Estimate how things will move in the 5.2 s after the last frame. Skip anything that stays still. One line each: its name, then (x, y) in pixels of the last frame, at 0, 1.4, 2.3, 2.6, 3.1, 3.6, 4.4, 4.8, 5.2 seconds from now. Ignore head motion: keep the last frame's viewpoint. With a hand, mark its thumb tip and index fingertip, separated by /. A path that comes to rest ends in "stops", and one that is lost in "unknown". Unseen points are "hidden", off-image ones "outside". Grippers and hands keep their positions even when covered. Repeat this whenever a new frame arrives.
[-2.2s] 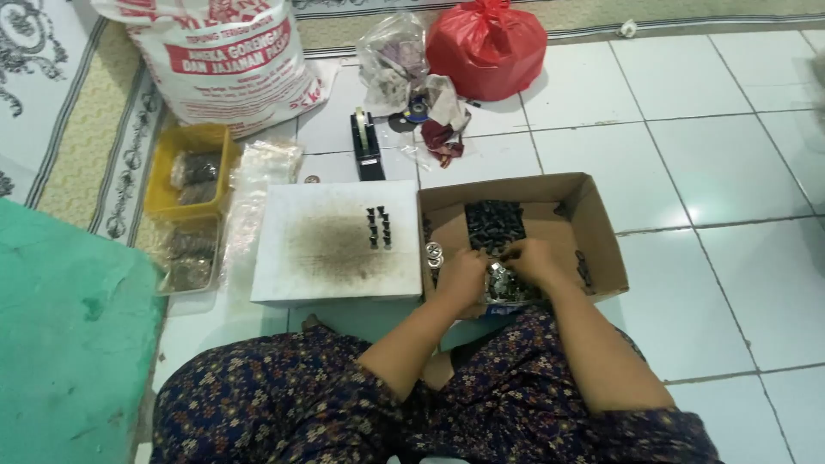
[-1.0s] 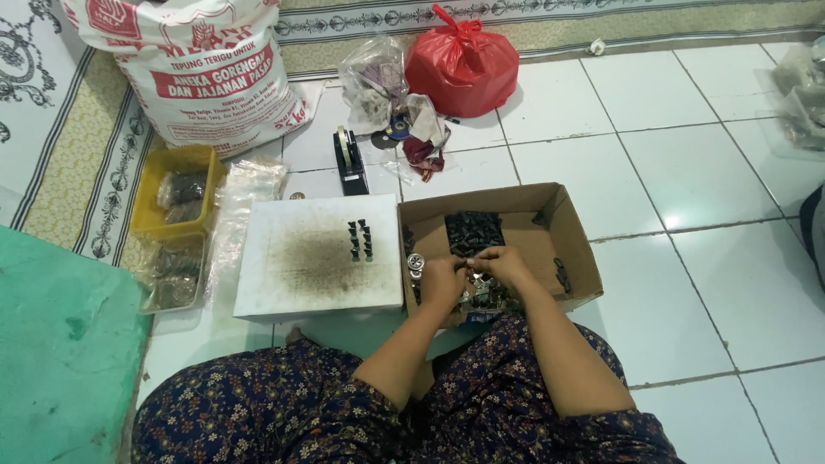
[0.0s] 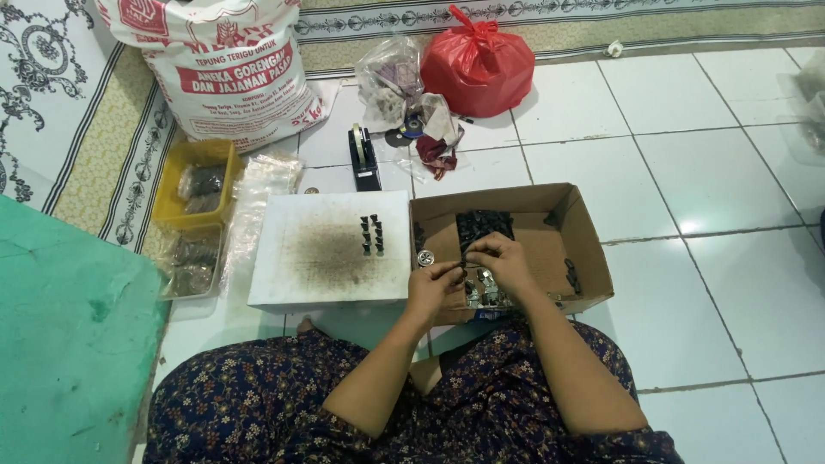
small black clip piece: (463, 263) (464, 280) (401, 300) (388, 277) (364, 251) (365, 253) (378, 250) stops
left hand: (461, 272)/(458, 264) (461, 287)/(457, 277) (402, 308)/(400, 297) (391, 285)/(388, 275) (362, 257)/(361, 253) (365, 259)/(362, 254) (472, 260)/(477, 247) (492, 265)/(492, 265) (485, 261)/(488, 257)
right hand: (466, 257)/(468, 249) (466, 281)/(470, 276) (409, 303)/(414, 296) (397, 281)/(400, 276) (378, 252)/(382, 249) (383, 257)/(383, 254) (526, 249)/(530, 245) (518, 261)/(521, 260) (507, 258)/(509, 259)

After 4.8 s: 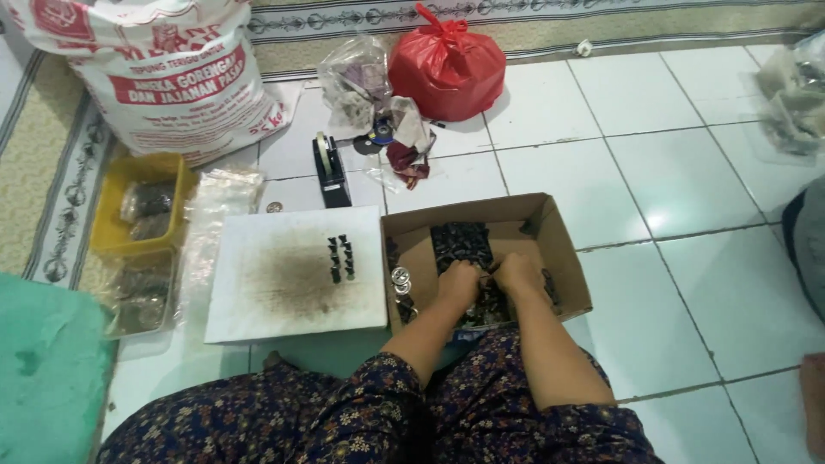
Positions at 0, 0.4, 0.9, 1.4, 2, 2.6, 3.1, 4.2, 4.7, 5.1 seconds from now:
small black clip piece: hidden hidden (464, 268) (442, 289) (400, 306) (379, 328) (369, 313) (343, 233) (342, 249) (332, 251)
left hand: (470, 279)/(470, 278) (462, 274)/(464, 270) (455, 276)/(456, 271) (441, 301)/(435, 289) (401, 319)/(394, 308) (377, 333)/(373, 321) (366, 323)/(363, 311) (336, 263)/(324, 234) (353, 257)/(346, 242) (460, 293)/(461, 290)
right hand: (496, 272)/(499, 271) (485, 270)/(486, 270) (470, 273)/(473, 265) (466, 270)/(469, 261) (409, 306)/(409, 297) (387, 335)/(386, 326) (373, 319)/(374, 310) (354, 238)/(350, 237) (482, 245)/(483, 238) (488, 291)/(484, 285)

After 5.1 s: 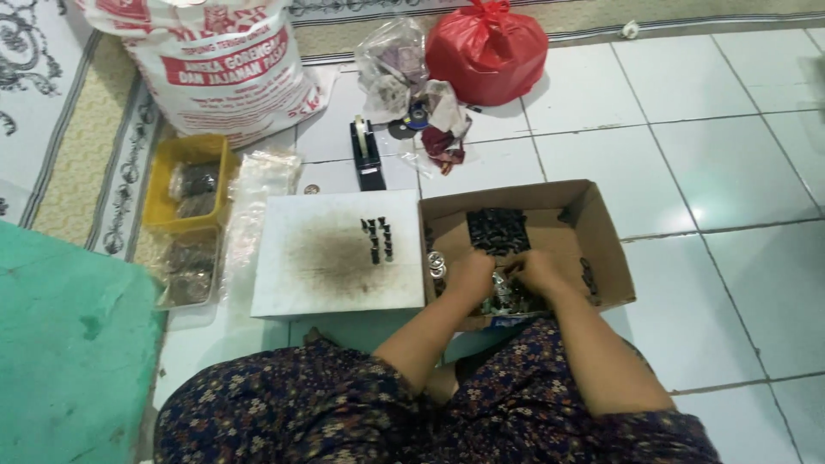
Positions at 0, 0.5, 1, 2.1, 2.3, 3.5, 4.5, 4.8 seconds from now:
small black clip piece: hidden hidden (506, 256) (456, 254) (437, 264) (374, 233) (369, 235) (367, 236)
left hand: (485, 276)/(486, 273) (494, 267)/(491, 270) (498, 261)/(503, 257) (450, 260)/(448, 254) (436, 273)/(431, 267) (366, 243)/(364, 237) (364, 233)/(356, 221) (458, 251)/(460, 241)
right hand: (513, 276)/(509, 270) (507, 268)/(512, 263) (517, 252)/(515, 251) (464, 247)/(466, 248) (447, 261)/(447, 261) (375, 241)/(374, 233) (459, 211)/(459, 208) (531, 250)/(538, 245)

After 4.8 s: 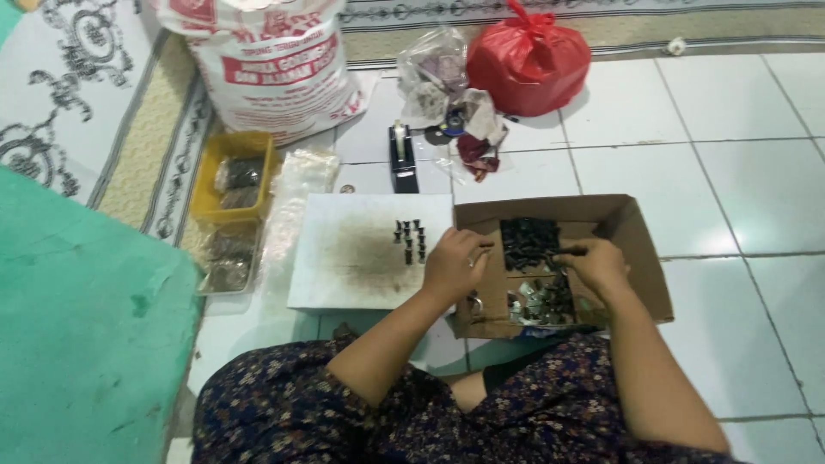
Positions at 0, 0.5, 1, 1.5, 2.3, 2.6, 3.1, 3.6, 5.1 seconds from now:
small black clip piece: hidden hidden (525, 253) (529, 254) (463, 289) (456, 291) (456, 301) (454, 307) (394, 246)
left hand: (485, 257)/(488, 246) (497, 249)/(498, 251) (520, 261)/(522, 255) (529, 264)/(525, 256) (455, 302)/(454, 291) (451, 298)/(451, 289) (453, 306)/(450, 297) (449, 308)/(447, 300) (490, 262)/(490, 253)
right hand: (559, 259)/(566, 254) (540, 271)/(548, 265) (531, 260)/(533, 251) (533, 254)/(533, 250) (471, 290)/(473, 272) (464, 295)/(465, 282) (470, 314)/(463, 301) (461, 313)/(457, 304) (550, 245)/(554, 239)

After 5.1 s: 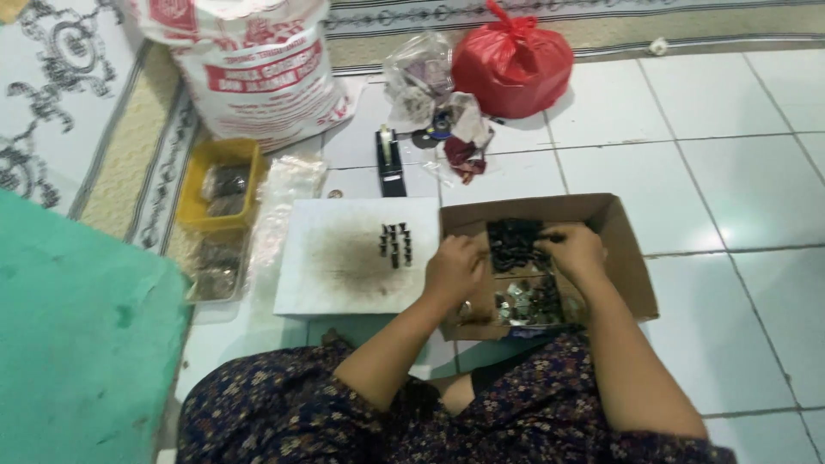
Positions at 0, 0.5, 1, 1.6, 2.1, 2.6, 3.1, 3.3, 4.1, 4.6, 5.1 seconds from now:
small black clip piece: hidden hidden (515, 256) (472, 291) (449, 284) (446, 285) (460, 308) (460, 308) (390, 254) (383, 258) (383, 258)
left hand: (480, 262)/(481, 253) (494, 256)/(496, 261) (511, 264)/(510, 257) (472, 295)/(472, 289) (445, 288)/(449, 286) (445, 289)/(446, 284) (458, 308)/(458, 300) (458, 309)/(457, 302) (365, 259)/(365, 249) (367, 252)/(361, 239) (503, 271)/(504, 260)
right hand: (541, 243)/(545, 237) (537, 265)/(542, 256) (519, 260)/(523, 254) (511, 250)/(508, 242) (460, 289)/(460, 274) (463, 290)/(457, 284) (472, 317)/(466, 302) (471, 319)/(467, 306) (401, 255)/(400, 250) (405, 250)/(404, 249) (573, 264)/(576, 263)

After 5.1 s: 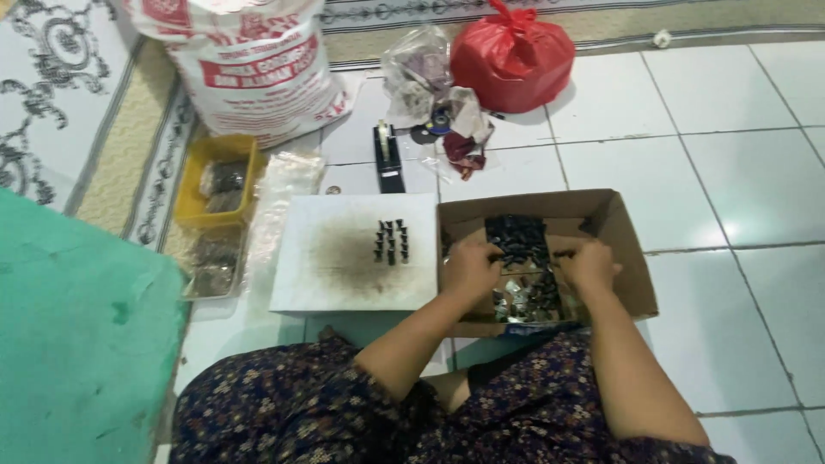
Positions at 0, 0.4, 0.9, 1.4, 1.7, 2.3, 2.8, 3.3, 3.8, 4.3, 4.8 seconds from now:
small black clip piece: hidden hidden (523, 254) (528, 250) (475, 260) (433, 266) (436, 291) (444, 299) (442, 295) (442, 292) (430, 275)
left hand: (497, 268)/(498, 258) (498, 255)/(499, 260) (524, 262)/(516, 255) (525, 258)/(522, 249) (475, 261)/(469, 254) (429, 270)/(431, 267) (435, 292)/(435, 287) (444, 298)/(443, 294) (445, 292)/(440, 287) (444, 288)/(440, 286) (427, 276)/(424, 270)
right hand: (569, 261)/(572, 260) (544, 257)/(549, 257) (528, 256)/(531, 253) (533, 241)/(529, 244) (539, 235)/(539, 227) (445, 266)/(440, 253) (449, 300)/(442, 290) (453, 305)/(450, 294) (451, 303)/(446, 291) (441, 298)/(442, 290) (431, 278)/(429, 270)

